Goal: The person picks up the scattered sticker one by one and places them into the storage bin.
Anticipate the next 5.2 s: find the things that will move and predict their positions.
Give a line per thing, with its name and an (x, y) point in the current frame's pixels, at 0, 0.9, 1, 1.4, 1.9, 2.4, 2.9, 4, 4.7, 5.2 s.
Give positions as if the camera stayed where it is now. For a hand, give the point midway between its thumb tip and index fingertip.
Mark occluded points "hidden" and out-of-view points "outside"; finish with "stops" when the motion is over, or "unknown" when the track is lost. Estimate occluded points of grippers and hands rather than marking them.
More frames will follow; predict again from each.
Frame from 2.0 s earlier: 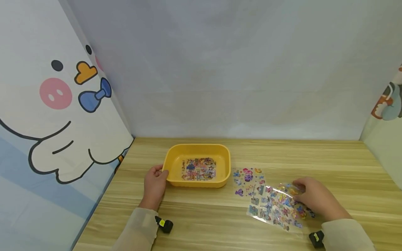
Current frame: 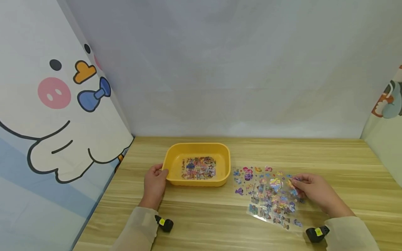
clear sticker sheet with pastel figures: (280, 190) (259, 181) (254, 181) (241, 172) (227, 163) (218, 159) (211, 160) (205, 167) (200, 169) (200, 169)
right hand: (283, 178) (264, 169) (259, 168) (243, 160) (232, 152) (224, 148) (216, 147) (208, 151) (220, 150) (240, 148)

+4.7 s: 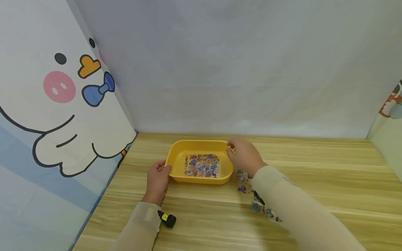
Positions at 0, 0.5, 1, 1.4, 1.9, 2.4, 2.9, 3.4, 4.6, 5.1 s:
clear sticker sheet with purple and pink figures: (247, 181) (247, 181) (247, 181) (247, 181) (247, 181) (252, 178) (252, 178) (252, 176) (257, 152) (257, 152)
right hand: (223, 147) (244, 145) (256, 149) (255, 155) (255, 163) (254, 166) (254, 167) (255, 167) (264, 150) (265, 149)

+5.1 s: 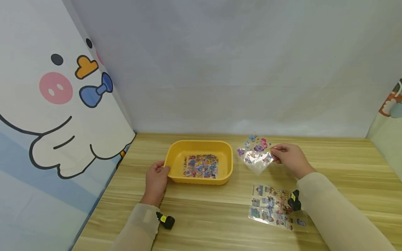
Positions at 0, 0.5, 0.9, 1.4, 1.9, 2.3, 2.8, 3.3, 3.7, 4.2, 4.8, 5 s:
clear sticker sheet with purple and pink figures: (256, 153) (253, 146) (247, 146) (231, 150) (220, 154) (213, 155) (210, 160) (209, 161) (202, 165) stops
right hand: (264, 149) (264, 146) (256, 147) (243, 150) (233, 150) (225, 150) (218, 153) (218, 152) (223, 150) (228, 153) (263, 168) (273, 174)

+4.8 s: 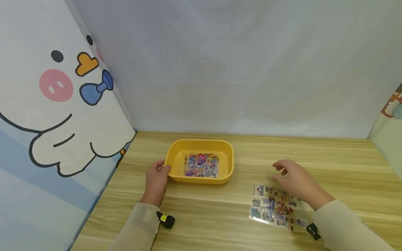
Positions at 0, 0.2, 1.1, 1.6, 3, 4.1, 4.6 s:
clear sticker sheet with small brown figures: (288, 210) (288, 210) (288, 210) (290, 211) (291, 192) (278, 187) (266, 178)
right hand: (264, 168) (274, 174) (289, 195) (289, 197) (290, 191) (284, 180) (272, 171)

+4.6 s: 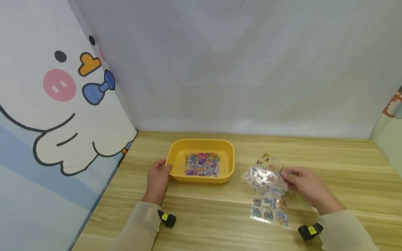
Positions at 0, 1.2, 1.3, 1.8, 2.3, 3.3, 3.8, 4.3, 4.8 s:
clear sticker sheet with small brown figures: (266, 178) (226, 157) (224, 157) (213, 153) (209, 155) (197, 164) stops
right hand: (272, 171) (232, 150) (230, 149) (221, 144) (217, 145) (219, 143) (225, 145) (247, 152) (259, 165)

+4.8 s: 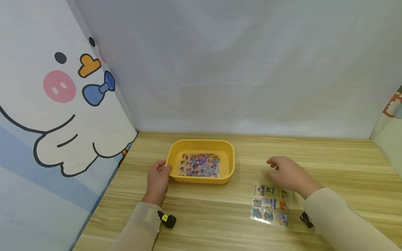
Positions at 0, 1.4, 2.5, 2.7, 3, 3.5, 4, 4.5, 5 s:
clear sticker sheet with blue square pictures: (271, 205) (271, 205) (269, 203) (269, 202) (269, 201) (269, 200) (273, 198) (273, 195) (270, 185)
right hand: (259, 166) (277, 195) (276, 188) (275, 189) (275, 189) (275, 188) (276, 182) (277, 177) (272, 168)

